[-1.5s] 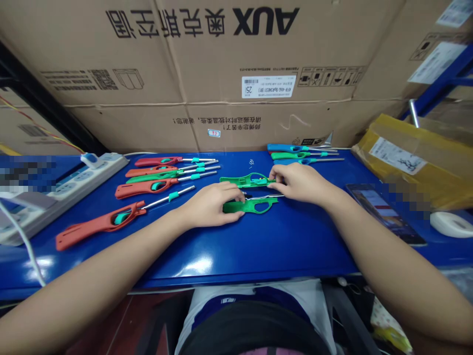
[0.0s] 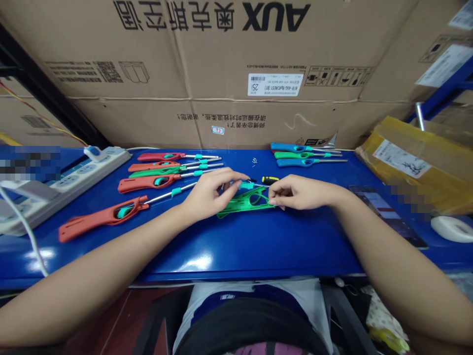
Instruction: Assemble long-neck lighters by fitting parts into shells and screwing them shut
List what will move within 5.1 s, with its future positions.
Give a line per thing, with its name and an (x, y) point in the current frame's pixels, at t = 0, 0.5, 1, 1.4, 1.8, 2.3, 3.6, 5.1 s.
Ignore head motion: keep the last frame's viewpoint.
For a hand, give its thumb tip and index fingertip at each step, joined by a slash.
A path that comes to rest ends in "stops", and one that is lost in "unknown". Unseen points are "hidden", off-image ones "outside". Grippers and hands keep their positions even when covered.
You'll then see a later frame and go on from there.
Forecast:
green lighter shell half: (246, 205) (247, 218) (249, 218) (249, 218) (252, 212) (252, 212) (256, 208) (251, 209)
green lighter shell half: (238, 198) (238, 203) (241, 199) (246, 197) (249, 194) stops
metal lighter neck with wired igniter: hidden (263, 186) (274, 188) (279, 184) (292, 200) (294, 203) (304, 207) (288, 210)
left hand: (241, 184)/(249, 182) (231, 190)/(237, 185) (241, 206)/(239, 196) (248, 208)/(245, 203) (247, 220)/(247, 209) (247, 189)/(235, 183) (251, 217)/(255, 208) (250, 207)/(251, 207)
right hand: (269, 206)/(278, 209) (273, 211)/(280, 210) (279, 191)/(277, 188) (283, 188)/(284, 188) (278, 200)/(280, 197) (277, 205)/(280, 202) (284, 211)/(289, 210) (273, 210)/(272, 209)

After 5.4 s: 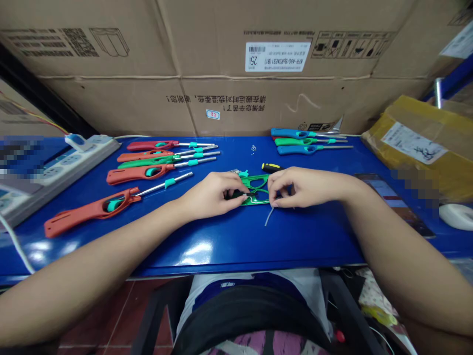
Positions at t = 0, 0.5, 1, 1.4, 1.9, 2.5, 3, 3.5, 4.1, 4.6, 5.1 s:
metal lighter neck with wired igniter: (290, 201) (290, 198) (286, 199) (283, 201) (283, 201) (283, 201) (283, 201) (283, 201) hidden hidden (276, 196)
teal plastic trigger: (243, 174) (243, 174) hidden hidden hidden (250, 179) (247, 177) (246, 181) (264, 197) (264, 200) (258, 201)
left hand: (248, 198)/(250, 197) (243, 189)/(244, 188) (233, 181)/(235, 178) (235, 184)/(238, 181) (236, 184)/(238, 182) (252, 192)/(248, 182) (245, 186)/(244, 183) (243, 178)/(237, 192) (247, 202)/(249, 201) (245, 204)/(246, 206) (244, 202)/(241, 205)
right hand: (274, 206)/(274, 208) (270, 180)/(263, 182) (256, 182)/(238, 177) (258, 178)/(249, 172) (262, 177)/(262, 177) (249, 177)/(254, 170) (251, 176)/(247, 171) (256, 180)/(254, 179) (277, 199)/(276, 203) (278, 201)/(278, 206) (271, 202)/(278, 210)

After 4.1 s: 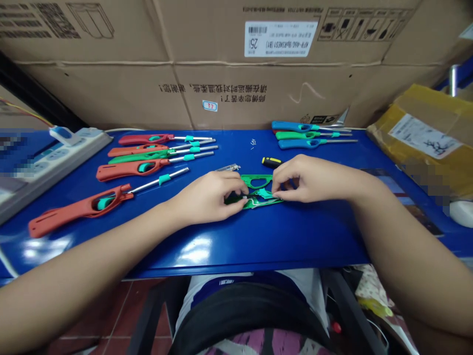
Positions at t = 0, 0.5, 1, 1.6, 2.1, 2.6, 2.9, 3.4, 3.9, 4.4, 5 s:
green lighter shell half: (251, 202) (251, 204) (248, 201) (243, 192) (242, 189) (242, 188) (241, 189) stops
teal plastic trigger: (265, 194) (265, 198) (258, 199) (255, 195) (257, 192) (256, 187) (255, 188) (255, 186) (255, 189) stops
left hand: (247, 200)/(248, 199) (244, 202)/(245, 204) (243, 200)/(240, 202) (241, 198)/(240, 199) stops
right hand: (278, 196)/(277, 200) (280, 199)/(279, 203) (272, 200)/(279, 208) (270, 199)/(274, 209) (273, 197)/(280, 203) (271, 191)/(275, 198) (269, 191)/(270, 198) (268, 186)/(270, 195) (269, 193)/(271, 200) (273, 193)/(275, 201) (268, 193)/(271, 201)

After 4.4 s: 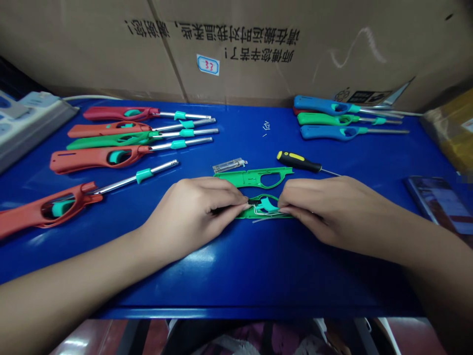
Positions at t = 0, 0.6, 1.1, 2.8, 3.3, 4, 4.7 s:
left hand: (249, 207)/(249, 209) (247, 209)/(249, 208) (246, 207)/(246, 207) (248, 213)/(249, 201) stops
right hand: (291, 207)/(292, 218) (285, 207)/(286, 216) (287, 209)/(290, 219) (307, 201)/(302, 206) (306, 204)/(307, 219) (300, 204)/(310, 217) (303, 201)/(308, 214)

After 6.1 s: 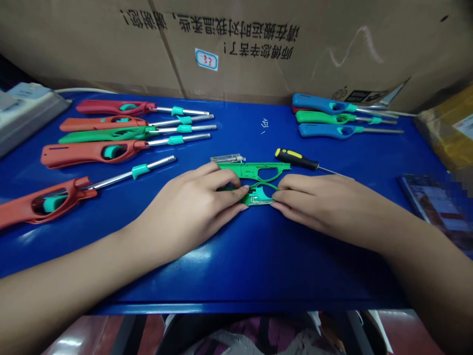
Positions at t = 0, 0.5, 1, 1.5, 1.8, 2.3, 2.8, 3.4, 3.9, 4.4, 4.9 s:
metal lighter neck with wired igniter: hidden hidden hidden hidden hidden (319, 194) (318, 196) hidden hidden (374, 198) (374, 198)
clear plastic gas tank: (228, 159) (228, 159) (228, 159) (228, 159) (228, 159) (228, 159) (228, 159) (227, 159) (224, 157) (244, 171) (244, 177)
left hand: (246, 206)/(248, 195) (246, 205)/(249, 194) (246, 206)/(250, 193) (247, 206)/(250, 195) (245, 206)/(251, 197) (246, 208)/(252, 195) (246, 206)/(253, 192) (235, 169)/(237, 163) (227, 159)/(223, 155) (249, 177)/(244, 177) (250, 191)/(248, 175)
right hand: (279, 204)/(277, 206) (279, 203)/(277, 209) (278, 197)/(273, 207) (275, 197)/(274, 206) (275, 197)/(271, 204) (293, 193)/(297, 194) (284, 199)/(295, 200) (275, 204)/(268, 196) (273, 206)/(273, 203) (262, 208)/(257, 204) (268, 204)/(263, 205)

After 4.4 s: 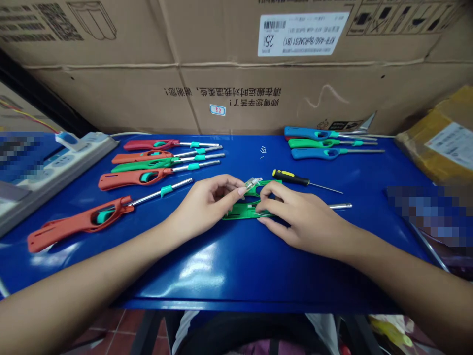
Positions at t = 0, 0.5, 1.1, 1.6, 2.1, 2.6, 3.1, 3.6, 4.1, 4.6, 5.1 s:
clear plastic gas tank: (247, 187) (247, 192) (246, 198) (247, 199) (247, 196) (248, 199) (247, 200) (245, 198) (250, 208) stops
left hand: (250, 191)/(247, 193) (252, 203)/(250, 191) (249, 204)/(252, 196) (248, 203)/(255, 201) (249, 199)/(253, 200) (247, 200)/(249, 206) (247, 199)/(246, 210) (247, 186)/(230, 225) (253, 200)/(233, 234) stops
right hand: (263, 218)/(259, 215) (268, 215)/(265, 216) (269, 199)/(267, 202) (272, 196)/(260, 191) (272, 199)/(262, 201) (268, 200)/(264, 200) (264, 202)/(271, 196) (269, 206)/(267, 209) (262, 207)/(270, 211) (264, 210)/(264, 214) (268, 207)/(265, 215)

